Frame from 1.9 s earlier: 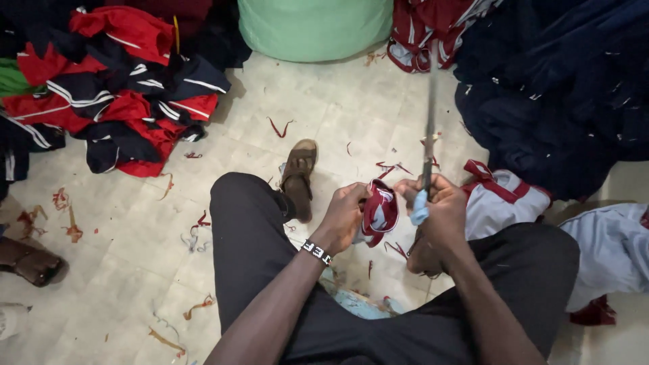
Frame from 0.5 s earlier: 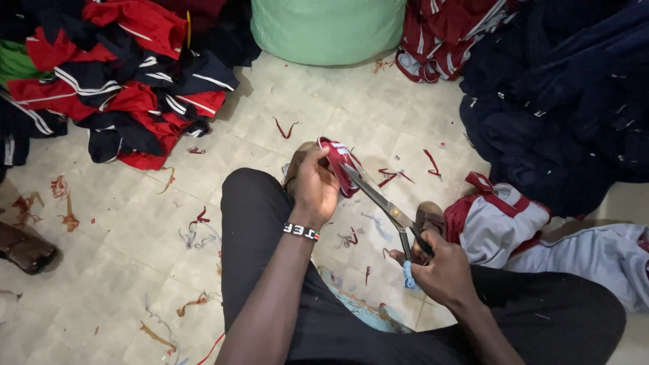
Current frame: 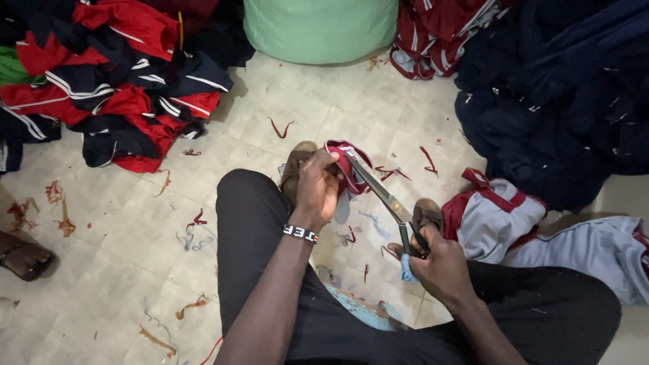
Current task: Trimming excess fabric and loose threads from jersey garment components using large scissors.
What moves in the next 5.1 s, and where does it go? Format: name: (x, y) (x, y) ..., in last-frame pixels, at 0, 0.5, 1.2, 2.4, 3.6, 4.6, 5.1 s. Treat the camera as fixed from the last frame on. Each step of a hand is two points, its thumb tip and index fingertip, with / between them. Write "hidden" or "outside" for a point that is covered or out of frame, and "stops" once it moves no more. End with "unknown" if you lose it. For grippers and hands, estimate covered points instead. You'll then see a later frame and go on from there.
large scissors with blue-wrapped handle: (396, 207) (399, 206) (407, 156) (406, 167) (435, 163) (452, 164) (486, 163)
maroon and light blue jersey piece: (349, 170) (344, 172) (381, 215) (387, 219) (393, 238) (415, 239) (426, 222)
left hand: (332, 155)/(333, 158) (330, 155)/(325, 160) (379, 183)/(379, 190) (396, 203)/(392, 194) (395, 199)/(396, 191) (403, 192)/(408, 192) (357, 174)/(363, 177)
right hand: (392, 252)/(417, 252) (412, 251)/(415, 251) (387, 201)/(401, 197) (391, 212)/(407, 210) (410, 201)/(424, 200) (436, 200)/(447, 198) (460, 189)/(464, 191)

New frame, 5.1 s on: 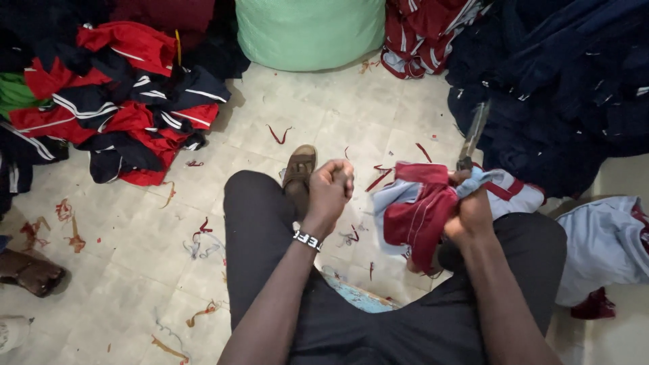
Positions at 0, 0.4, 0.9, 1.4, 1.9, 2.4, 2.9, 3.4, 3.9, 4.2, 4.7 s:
large scissors with blue-wrapped handle: (469, 150) (427, 161) (443, 159) (441, 151) (390, 160) (387, 178) (373, 199) (370, 191) (414, 147) (466, 130) (424, 145)
maroon and light blue jersey piece: (416, 211) (401, 217) (398, 216) (402, 215) (377, 243) (359, 193) (306, 140) (344, 177) (372, 177) (401, 204) (392, 205)
left hand: (347, 168)/(353, 170) (393, 195)/(394, 180) (391, 203)/(392, 203) (379, 180)/(380, 181) (383, 220)/(380, 226) (330, 163)/(332, 166) (295, 144)/(295, 143) (313, 150)/(315, 146) (383, 197)/(386, 196) (355, 212)/(339, 228) (390, 203)/(385, 209)
right hand: (446, 177)/(450, 179) (425, 184)/(422, 180) (427, 178)/(425, 177) (422, 179)/(424, 184) (394, 208)/(395, 200) (389, 225)/(393, 217) (395, 231)/(395, 239) (401, 209)/(393, 223) (388, 195)/(403, 183) (422, 173)/(433, 164) (413, 169)/(411, 172)

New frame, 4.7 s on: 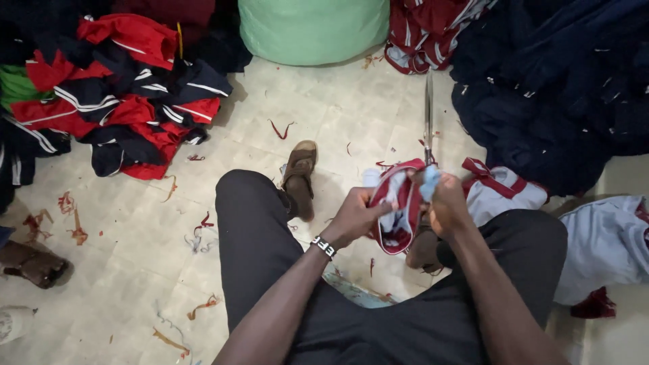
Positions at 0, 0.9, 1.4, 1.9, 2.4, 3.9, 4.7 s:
large scissors with blue-wrapped handle: (429, 147) (440, 146) (451, 139) (428, 166) (434, 147) (429, 153) (430, 152)
maroon and light blue jersey piece: (396, 208) (397, 203) (397, 210) (359, 194) (388, 213) (384, 228) (386, 230)
left hand: (394, 206)/(389, 212) (361, 209)/(357, 194) (364, 193)/(366, 196) (357, 168)/(358, 161) (381, 198)/(394, 173) (388, 201)/(387, 191) (386, 202)/(388, 192)
right hand: (417, 171)/(415, 175) (426, 175)/(418, 172) (440, 168)/(440, 175) (405, 185)/(416, 184) (405, 183)/(419, 183) (400, 188)/(416, 185) (402, 188)/(415, 187)

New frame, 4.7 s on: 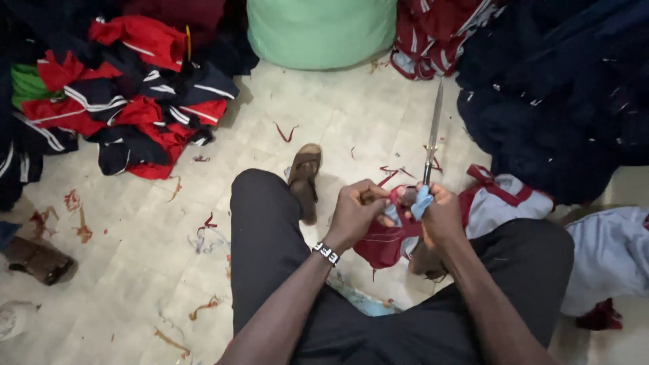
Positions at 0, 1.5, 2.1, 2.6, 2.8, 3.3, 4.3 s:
large scissors with blue-wrapped handle: (431, 154) (362, 218) (358, 218) (360, 213) (361, 214) (368, 208) (417, 162)
maroon and light blue jersey piece: (386, 231) (346, 167) (341, 170) (338, 166) (339, 168) (351, 168) (382, 233)
left hand: (387, 203)/(389, 193) (314, 160)/(316, 158) (307, 159)/(307, 156) (310, 157)/(310, 151) (311, 156)/(313, 151) (322, 161)/(323, 157) (387, 192)/(390, 189)
right hand: (403, 190)/(416, 188) (372, 257)/(379, 260) (372, 255)/(379, 262) (378, 248)/(377, 254) (384, 247)/(378, 250) (373, 250)/(375, 252) (391, 197)/(405, 197)

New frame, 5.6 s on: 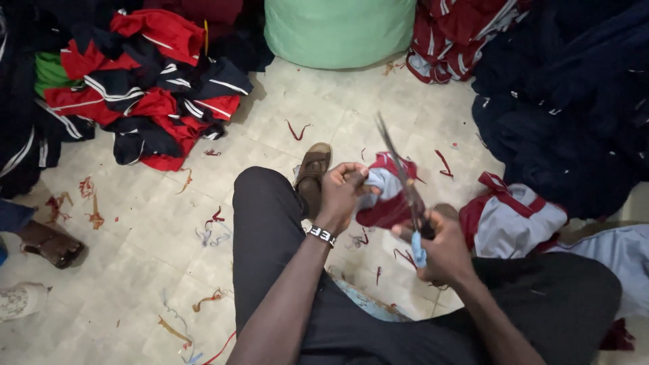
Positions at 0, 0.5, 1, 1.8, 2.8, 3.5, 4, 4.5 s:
large scissors with blue-wrapped handle: (411, 195) (384, 215) (386, 210) (417, 174) (474, 175) (477, 165) (467, 150) (434, 179)
maroon and light blue jersey piece: (385, 193) (356, 172) (380, 182) (383, 230) (412, 202) (419, 222) (407, 195) (369, 180)
left hand: (363, 168)/(364, 170) (337, 154)/(341, 153) (359, 165)/(362, 163) (368, 169)/(372, 172) (387, 175)/(386, 163) (413, 215)/(412, 196) (424, 231)/(407, 195) (348, 153)/(359, 150)
right hand: (400, 242)/(411, 233) (394, 256)/(393, 262) (392, 246)/(393, 252) (405, 209)/(407, 208) (434, 201)/(445, 201) (457, 197)/(442, 186) (438, 189)/(446, 188) (414, 216)/(430, 211)

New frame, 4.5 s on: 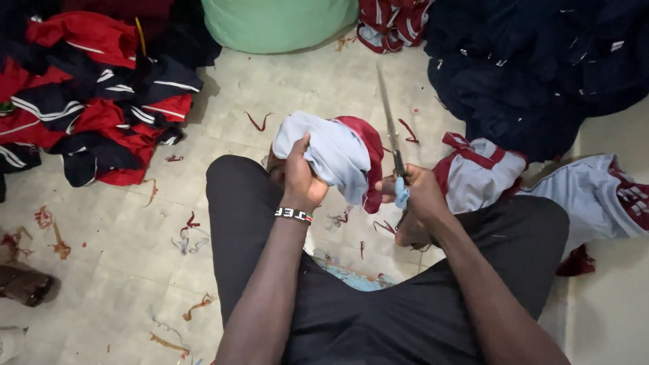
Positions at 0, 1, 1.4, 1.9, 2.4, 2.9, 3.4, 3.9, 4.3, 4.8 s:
large scissors with blue-wrapped handle: (396, 147) (424, 127) (390, 131) (425, 123) (363, 183) (346, 201) (344, 185) (387, 153) (419, 122) (428, 122)
maroon and light blue jersey piece: (333, 157) (385, 207) (363, 206) (386, 201) (322, 167) (324, 157) (334, 161) (365, 189) (377, 194) (388, 163)
left hand: (306, 132)/(319, 128) (361, 159)/(361, 177) (362, 162)/(361, 177) (383, 173)/(382, 167) (296, 141)/(290, 141) (285, 139)/(283, 138) (302, 144)/(295, 141) (351, 156)/(349, 153) (349, 170)/(345, 160) (343, 175)/(353, 161)
right hand: (381, 186)/(396, 179) (416, 159)/(409, 164) (377, 181)/(387, 174) (392, 167)/(407, 163) (367, 222)/(374, 219) (354, 235)/(363, 236) (351, 227)/(358, 228) (360, 186)/(377, 180) (393, 164)/(402, 166) (403, 163)/(413, 167)

